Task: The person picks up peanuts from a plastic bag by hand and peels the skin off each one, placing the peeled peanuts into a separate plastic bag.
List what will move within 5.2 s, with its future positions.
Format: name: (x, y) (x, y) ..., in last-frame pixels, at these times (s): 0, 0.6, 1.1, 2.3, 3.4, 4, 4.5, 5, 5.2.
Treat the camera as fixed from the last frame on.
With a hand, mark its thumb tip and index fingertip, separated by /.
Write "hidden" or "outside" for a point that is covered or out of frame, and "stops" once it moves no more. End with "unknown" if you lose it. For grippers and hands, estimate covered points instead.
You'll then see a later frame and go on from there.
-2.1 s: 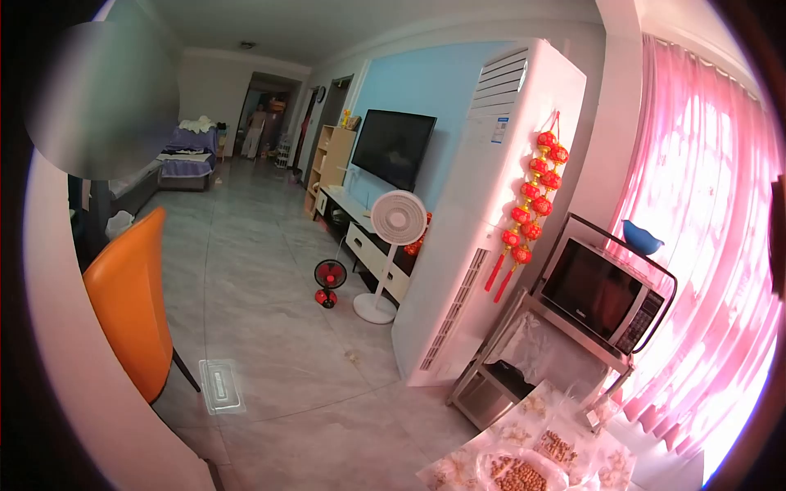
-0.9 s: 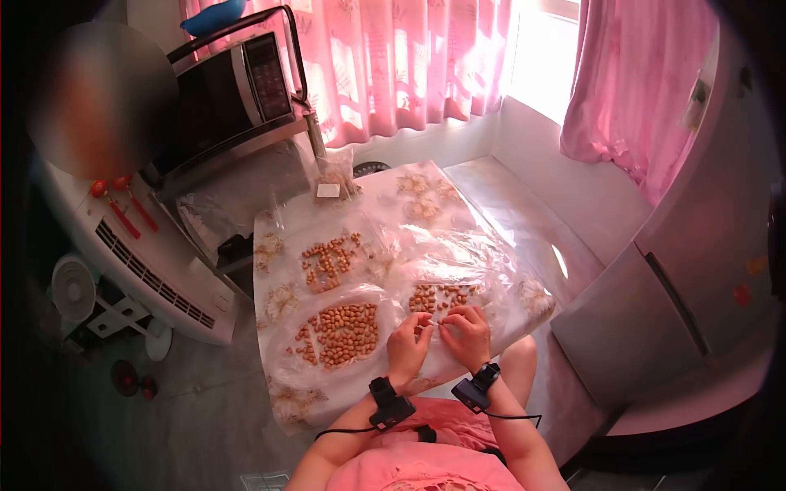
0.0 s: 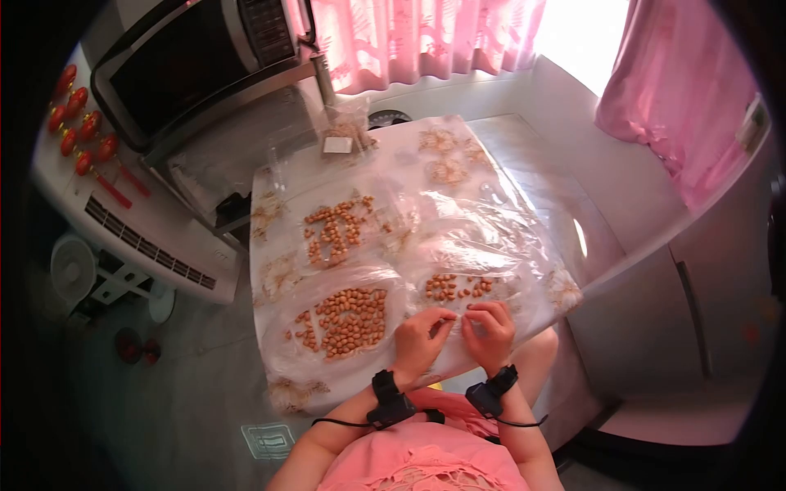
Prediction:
peanut: (457, 317) hidden hidden (342, 324) (345, 322) hidden hidden hidden hidden
left hand: (450, 321)/(450, 314) (361, 305)/(369, 314) (328, 311)/(337, 318) (339, 329)/(334, 323) (341, 325)/(333, 316) (317, 242)/(309, 229) (449, 307)/(457, 290) (433, 302)/(438, 287) (438, 303)/(442, 291)
right hand: (466, 318)/(468, 316) (469, 317)/(472, 315) (471, 317)/(471, 316) (471, 317)/(472, 315) (471, 318)/(472, 316) (474, 315)/(476, 314) (484, 312)/(487, 300) (479, 310)/(481, 301) (478, 310)/(480, 302)

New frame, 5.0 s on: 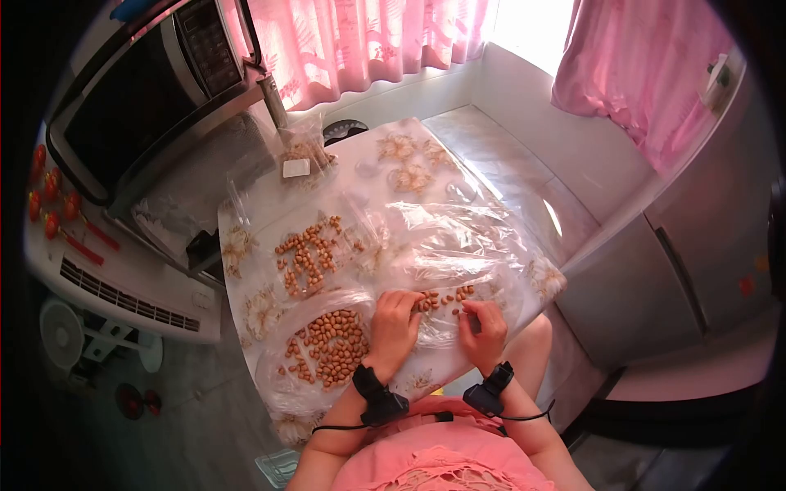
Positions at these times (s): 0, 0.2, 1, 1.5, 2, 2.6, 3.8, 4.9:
left hand: (418, 314)/(420, 299) (424, 314)/(425, 302) (427, 312)/(424, 306) (432, 316)/(429, 307) (432, 317)/(431, 303) (435, 317)/(432, 307) (444, 323)/(442, 319) (446, 322)/(443, 318)
right hand: (465, 314)/(466, 305) (465, 314)/(465, 306) (464, 315)/(463, 308) (464, 315)/(463, 309) (463, 315)/(461, 310) (458, 320)/(457, 312) stops

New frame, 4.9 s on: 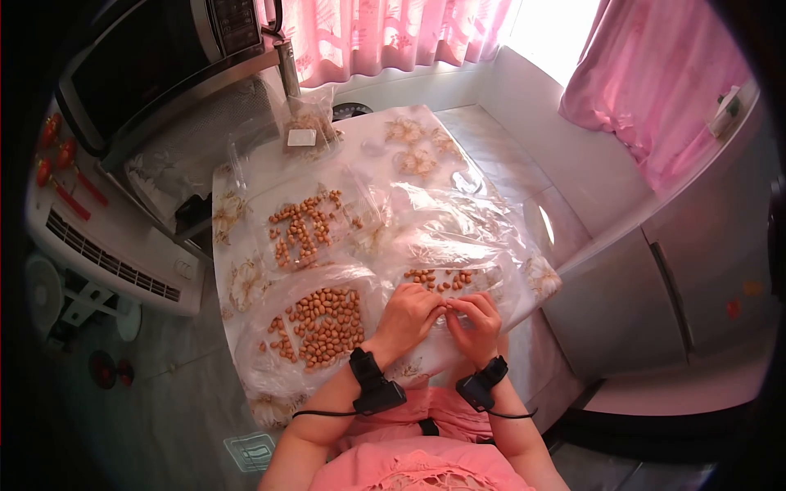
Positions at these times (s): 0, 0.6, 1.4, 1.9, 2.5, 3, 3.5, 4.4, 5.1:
peanut: (445, 304) (443, 304) (445, 306) (447, 303) (444, 303) (447, 306) (424, 328) (313, 345) hidden
left hand: (442, 309)/(439, 304) (441, 309)/(439, 305) (445, 312)/(442, 303) (444, 311)/(443, 302) (441, 307)/(442, 302) (445, 311)/(443, 304) (413, 324)/(410, 319) (313, 351)/(306, 342) (299, 349)/(302, 341)

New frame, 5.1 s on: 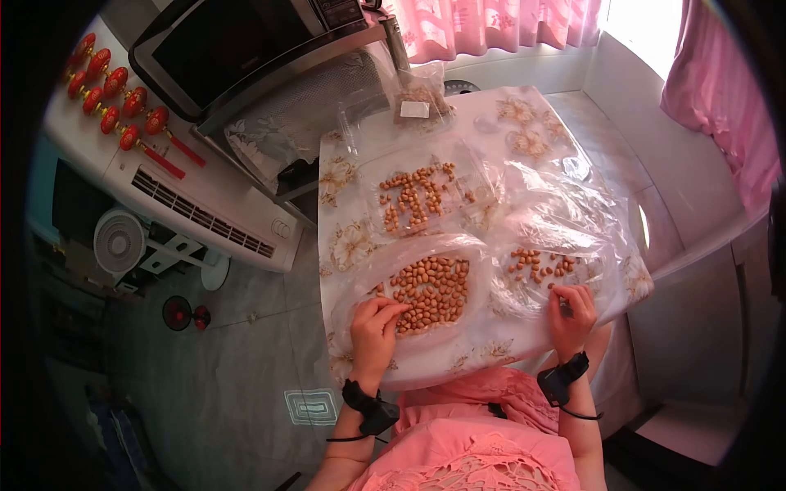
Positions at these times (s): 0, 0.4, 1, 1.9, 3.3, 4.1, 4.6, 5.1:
left hand: (395, 314)/(399, 306) (397, 311)/(402, 305) (423, 319)/(427, 313) (311, 368)/(309, 366) (368, 354)/(366, 350) (352, 372)/(346, 368) (395, 345)/(393, 343) (394, 344)/(390, 342)

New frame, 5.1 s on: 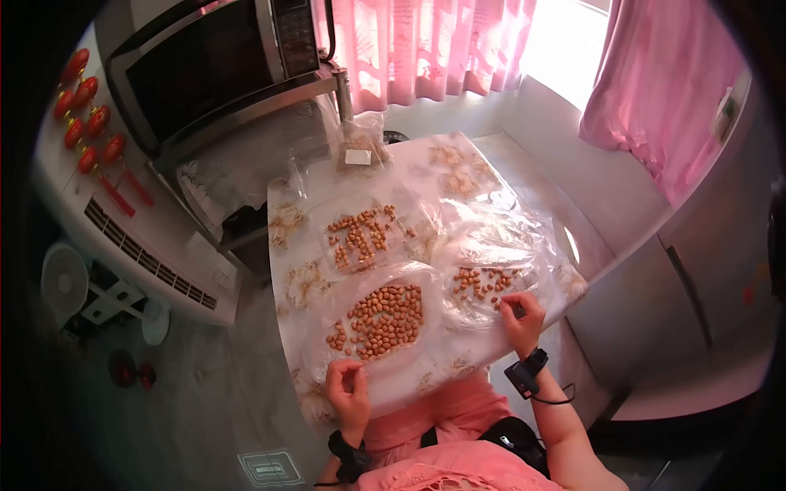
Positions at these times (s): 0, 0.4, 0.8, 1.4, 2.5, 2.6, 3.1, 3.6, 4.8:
left hand: (361, 370)/(357, 369) (357, 364)/(353, 362) (355, 362)/(350, 361) (476, 301)/(477, 295) (474, 310)/(475, 289) (473, 310)/(473, 288) (412, 389)/(416, 384) (475, 301)/(474, 292) (484, 304)/(481, 299)
right hand: (505, 304)/(505, 302) (505, 307)/(506, 303) (503, 308)/(505, 304) (506, 304)/(508, 299) (506, 303)/(516, 274) (505, 301)/(515, 273) (504, 300)/(508, 274) (507, 299)/(509, 284) (496, 310)/(504, 301)

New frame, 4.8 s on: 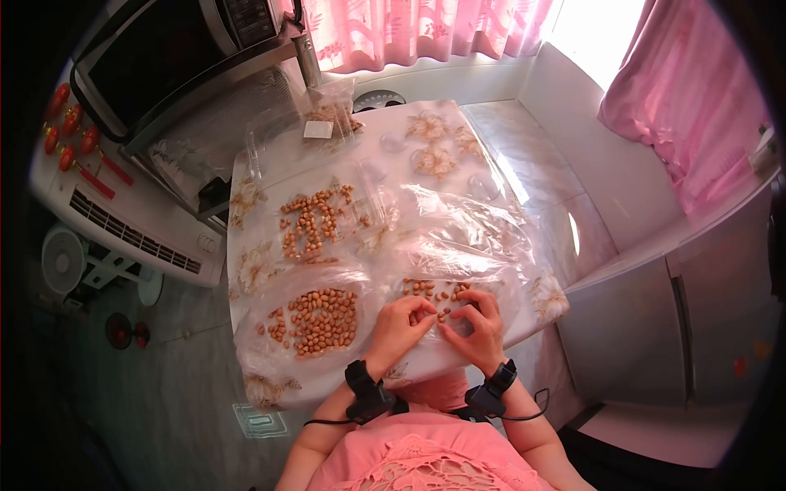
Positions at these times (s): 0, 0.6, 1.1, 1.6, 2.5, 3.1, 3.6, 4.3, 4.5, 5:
left hand: (432, 317)/(432, 309) (435, 322)/(438, 312) (442, 320)/(438, 315) (436, 323)/(432, 317) (361, 287)/(370, 288) (342, 271)/(339, 254) (434, 312)/(437, 306) (440, 316)/(441, 310) stops
right hand: (447, 325)/(457, 317) (450, 322)/(453, 316) (447, 326)/(452, 320) (459, 324)/(456, 313) (461, 318)/(458, 312) (462, 318)/(458, 311) (453, 316)/(453, 307) (455, 318)/(455, 311) (452, 320)/(452, 313) (448, 323)/(452, 315)

